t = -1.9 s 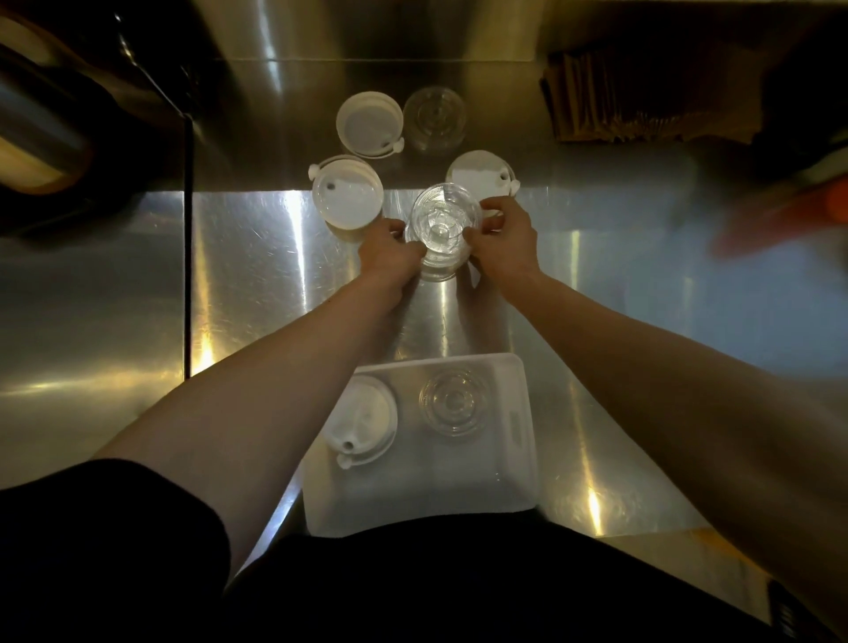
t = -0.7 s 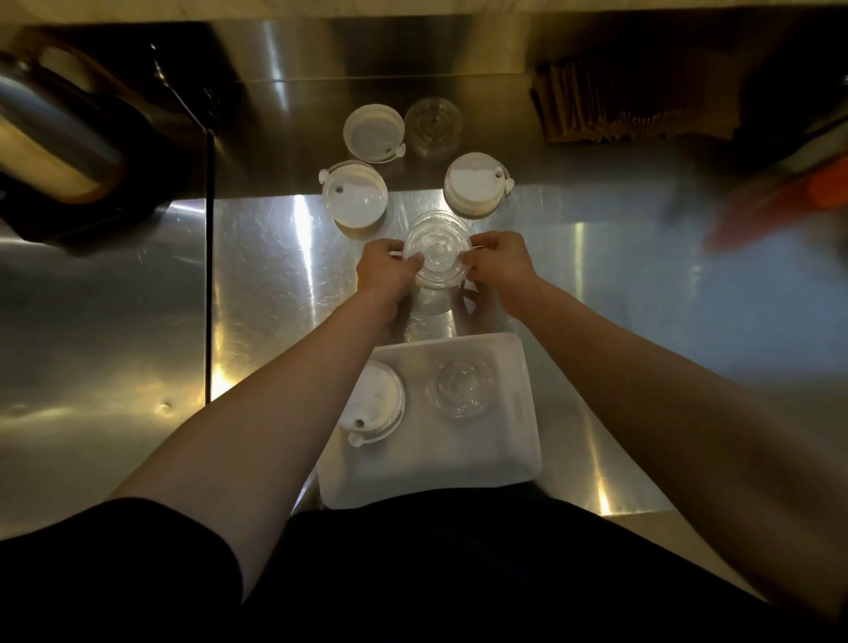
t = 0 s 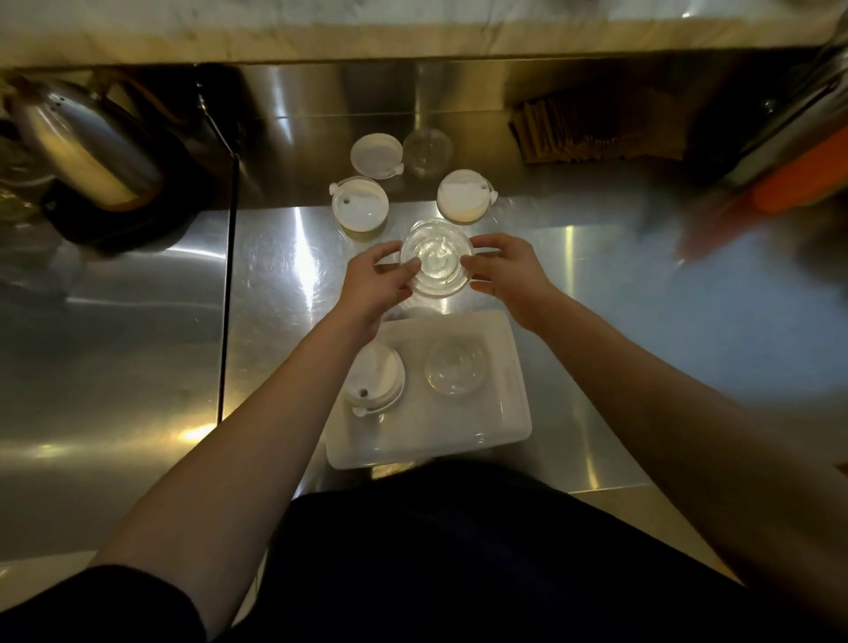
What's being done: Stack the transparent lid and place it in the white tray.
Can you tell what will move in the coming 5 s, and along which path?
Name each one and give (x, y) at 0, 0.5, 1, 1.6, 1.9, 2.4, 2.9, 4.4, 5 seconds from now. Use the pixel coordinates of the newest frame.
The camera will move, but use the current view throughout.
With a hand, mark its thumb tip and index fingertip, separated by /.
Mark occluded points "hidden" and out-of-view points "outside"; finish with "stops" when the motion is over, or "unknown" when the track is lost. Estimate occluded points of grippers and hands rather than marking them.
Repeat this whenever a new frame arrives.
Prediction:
transparent plastic lid: (437, 260) (456, 321) (457, 350) (453, 364) stops
left hand: (419, 263)/(404, 248) (436, 326)/(422, 303) (432, 361)/(424, 336) (431, 393)/(446, 374) (431, 393)/(448, 372) (432, 387)/(448, 371) (429, 340)/(427, 314) (419, 239)/(402, 224) (410, 234)/(407, 225)
right hand: (463, 260)/(468, 245) (486, 324)/(491, 293) (484, 355)/(484, 327) (481, 370)/(474, 336) (475, 368)/(477, 339) (479, 365)/(481, 326) (483, 321)/(482, 294) (455, 243)/(461, 230) (460, 245)/(464, 231)

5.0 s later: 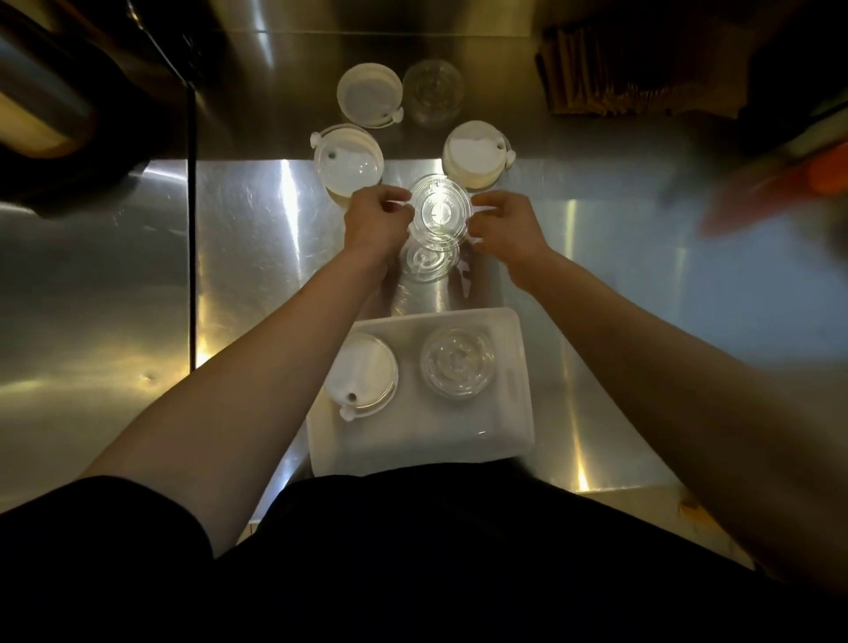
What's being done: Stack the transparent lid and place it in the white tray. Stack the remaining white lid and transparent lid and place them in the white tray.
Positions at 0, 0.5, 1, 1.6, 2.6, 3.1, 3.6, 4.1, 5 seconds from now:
transparent plastic lid: (440, 207) (450, 244) (456, 325) (459, 359) stops
stack of white lids: (476, 152) (476, 152) (476, 152) (476, 152) (476, 152) (476, 152) (476, 152) (473, 155) (463, 167)
left hand: (409, 210)/(407, 197) (416, 253)/(407, 217) (422, 362)/(415, 316) (426, 396)/(427, 393) (435, 397)/(438, 386) (412, 338)/(406, 305) (391, 242)/(339, 204) (386, 180)/(302, 124) (393, 169)/(335, 153)
right hand: (469, 226)/(474, 205) (487, 257)/(490, 223) (494, 350)/(497, 312) (482, 390)/(487, 353) (477, 390)/(486, 350) (483, 339)/(489, 298) (452, 242)/(470, 197) (457, 193)/(486, 131) (449, 191)/(473, 131)

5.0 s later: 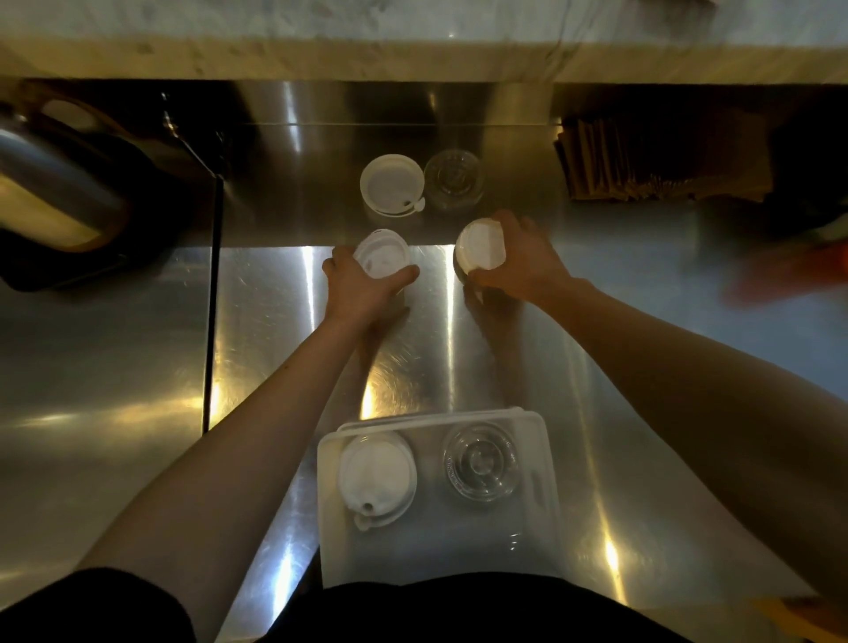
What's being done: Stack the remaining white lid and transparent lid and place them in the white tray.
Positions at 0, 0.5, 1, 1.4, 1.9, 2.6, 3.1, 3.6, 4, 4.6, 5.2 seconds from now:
stack of white lids: (382, 256) (381, 294) (401, 304) (422, 327) (436, 352) (435, 405) (408, 447) (419, 496) (399, 524) (395, 542) (391, 545)
stack of white lids: (482, 248) (483, 273) (466, 305) (457, 328) (464, 360) (458, 412) (421, 460) (421, 512) (400, 545) (395, 560) (392, 561)
left hand: (415, 264)/(356, 243) (393, 284)/(378, 269) (423, 305)/(395, 260) (446, 347)/(409, 270) (462, 415)/(424, 292) (467, 469)/(414, 362) (434, 500)/(383, 403) (402, 527)/(395, 470) (373, 563)/(368, 505) (369, 586)/(373, 524) (372, 583)/(375, 534)
right hand: (469, 279)/(494, 220) (471, 281)/(498, 246) (464, 313)/(471, 281) (453, 339)/(457, 295) (456, 374)/(456, 315) (459, 406)/(451, 372) (457, 457)/(458, 410) (450, 528)/(454, 471) (428, 571)/(431, 507) (420, 591)/(420, 540) (415, 572)/(410, 539)

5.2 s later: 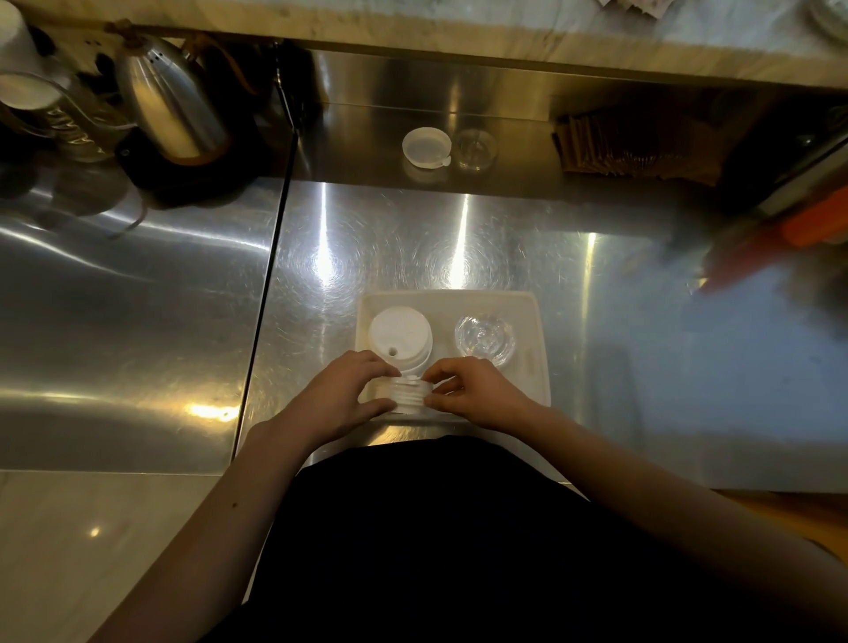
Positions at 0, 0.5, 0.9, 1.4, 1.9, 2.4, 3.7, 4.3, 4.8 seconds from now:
white cup lid: (427, 147) (427, 147) (427, 147) (427, 147) (427, 147) (432, 149) (408, 293) (403, 330) (401, 330)
left hand: (394, 401)/(398, 371) (401, 396)/(402, 366) (408, 340)/(410, 321) (417, 205)/(401, 191) (423, 143)/(397, 141) (417, 153)/(408, 151) (400, 300)/(385, 280) (398, 367)/(391, 316) (394, 355)/(387, 312)
right hand: (428, 401)/(424, 382) (437, 385)/(430, 366) (447, 338)/(443, 321) (469, 219)/(474, 203) (466, 163)/(470, 150) (444, 159)/(448, 160) (438, 302)/(434, 282) (423, 343)/(419, 316) (418, 345)/(415, 316)

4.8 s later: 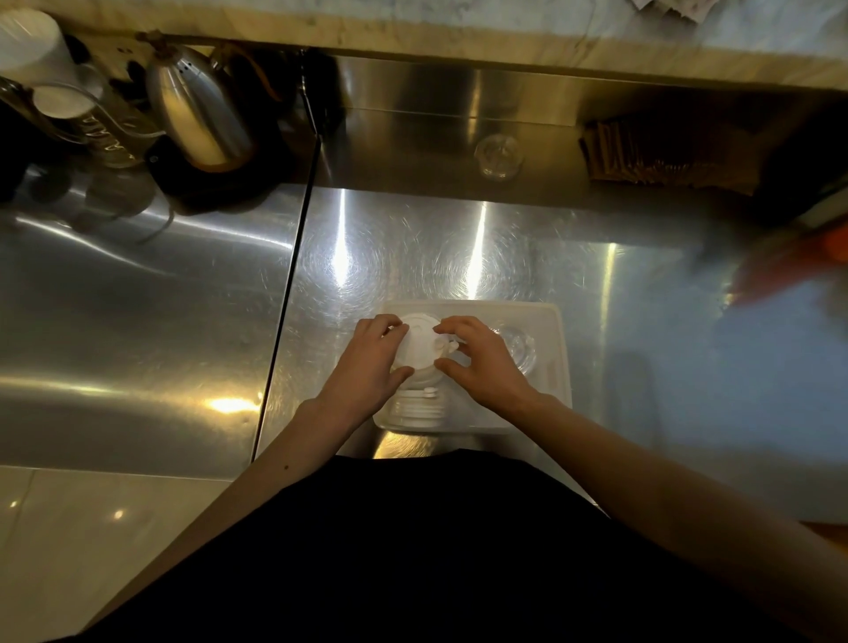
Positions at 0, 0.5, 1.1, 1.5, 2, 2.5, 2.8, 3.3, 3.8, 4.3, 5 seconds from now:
transparent plastic lid: (498, 156) (498, 156) (498, 156) (498, 156) (498, 156) (497, 167) (490, 184) (501, 199) (511, 280) (509, 351) (506, 352)
left hand: (413, 369)/(407, 324) (422, 346)/(417, 317) (472, 229)/(460, 202) (482, 190)/(478, 161) (491, 165)/(488, 129) (489, 166)/(486, 133) (484, 200)/(478, 172) (491, 194)/(489, 163) (500, 312)/(491, 247) (500, 384)/(486, 317) (482, 354)/(478, 313)
right hand: (438, 359)/(435, 329) (457, 330)/(454, 306) (503, 211)/(508, 196) (520, 173)/(520, 153) (515, 156)/(520, 134) (511, 169)/(515, 164) (510, 199)/(508, 187) (527, 198)/(534, 188) (544, 282)/(546, 275) (550, 349)/(551, 337) (533, 362)/(530, 342)

